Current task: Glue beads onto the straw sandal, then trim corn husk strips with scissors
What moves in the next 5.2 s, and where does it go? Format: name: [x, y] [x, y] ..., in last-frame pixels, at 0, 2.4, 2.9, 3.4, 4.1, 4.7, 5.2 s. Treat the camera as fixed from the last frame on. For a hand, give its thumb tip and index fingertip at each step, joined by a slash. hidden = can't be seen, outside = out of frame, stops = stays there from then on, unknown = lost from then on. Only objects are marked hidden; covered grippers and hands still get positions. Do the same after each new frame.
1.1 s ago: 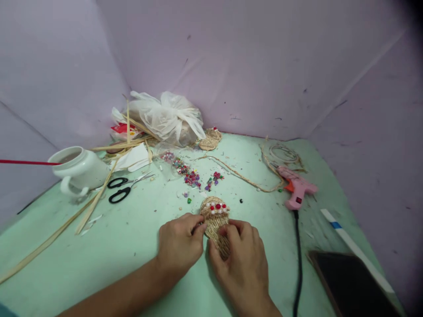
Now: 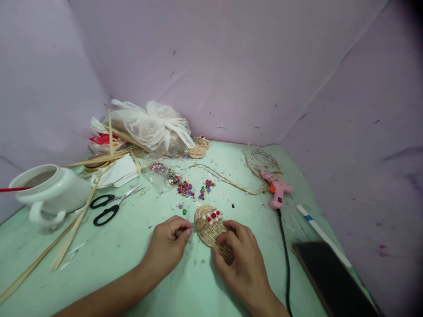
beaded straw sandal: [212, 230] [227, 157] [228, 158] [208, 190] [215, 245] [218, 245] [217, 236]
right hand: [221, 248]/[219, 245] [223, 145]/[226, 147] [218, 155]/[220, 152] [223, 189]/[208, 183] [230, 264]/[225, 255] [230, 256]/[223, 260] [220, 262]/[214, 248]

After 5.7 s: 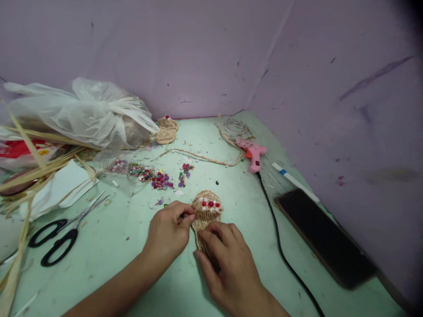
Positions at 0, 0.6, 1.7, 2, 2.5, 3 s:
beaded straw sandal: [206, 220] [205, 218] [209, 220] [202, 219] [204, 226] [214, 206]
left hand: [191, 215]/[194, 218] [189, 218]/[192, 224] [194, 214]/[193, 223] [188, 214]/[186, 212] stops
right hand: [203, 252]/[196, 237] [203, 249]/[195, 237] [214, 247]/[211, 241] [210, 257]/[199, 249] [220, 236]/[221, 227] [227, 214]/[228, 204]

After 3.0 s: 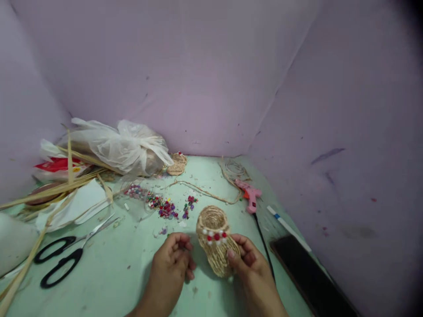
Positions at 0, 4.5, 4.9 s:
beaded straw sandal: [217, 240] [204, 166] [204, 166]
right hand: [228, 249]/[228, 240] [215, 167]/[213, 162] [226, 200]/[223, 203]

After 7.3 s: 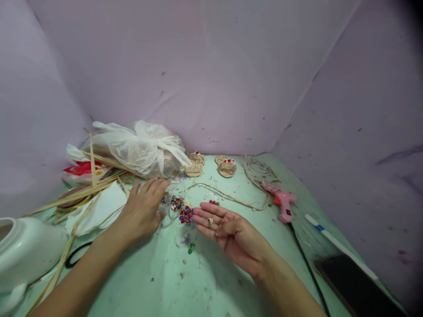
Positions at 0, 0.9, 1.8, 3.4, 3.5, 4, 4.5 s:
clear plastic cup: [165, 205] [167, 211] [158, 191] [148, 186] [150, 190] [152, 185] [151, 184]
pile of colorful beads: [185, 214] [188, 215] [170, 204] [154, 200] [155, 201] [152, 198] [154, 197]
left hand: [159, 209]/[170, 184] [156, 215]/[170, 188] [160, 202]/[158, 175] [162, 197]/[150, 174] stops
right hand: [217, 236]/[205, 207] [204, 231]/[209, 213] [176, 202]/[157, 201] unknown

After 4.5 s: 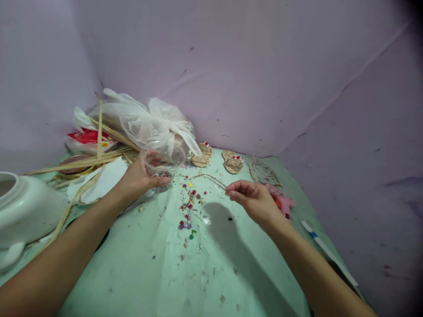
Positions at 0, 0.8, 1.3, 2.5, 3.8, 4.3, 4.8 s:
clear plastic cup: [161, 165] [161, 165] [160, 165] [169, 167] [165, 165] stops
left hand: [171, 178]/[159, 154] [172, 177]/[159, 155] [173, 177]/[160, 154] [174, 186]/[168, 157] [170, 182]/[160, 154] stops
right hand: [227, 193]/[227, 193] [249, 183]/[244, 180] [275, 211]/[268, 209] [196, 159]/[188, 159] [195, 179]/[187, 176] [185, 195]/[179, 198] [169, 248]/[184, 199]

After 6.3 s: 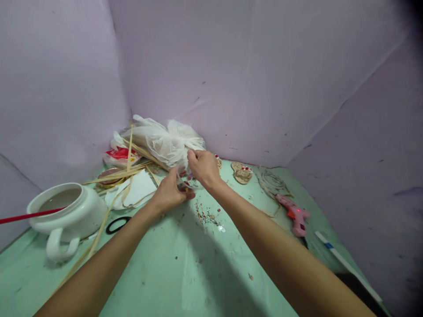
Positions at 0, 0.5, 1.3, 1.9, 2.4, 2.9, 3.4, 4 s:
right hand: [191, 149]/[191, 163] [184, 161]/[181, 157] [238, 202]/[235, 204] [224, 169]/[221, 169] [215, 231]/[209, 222] [194, 212]/[199, 205] [198, 210]/[200, 215] [191, 159]/[194, 168]

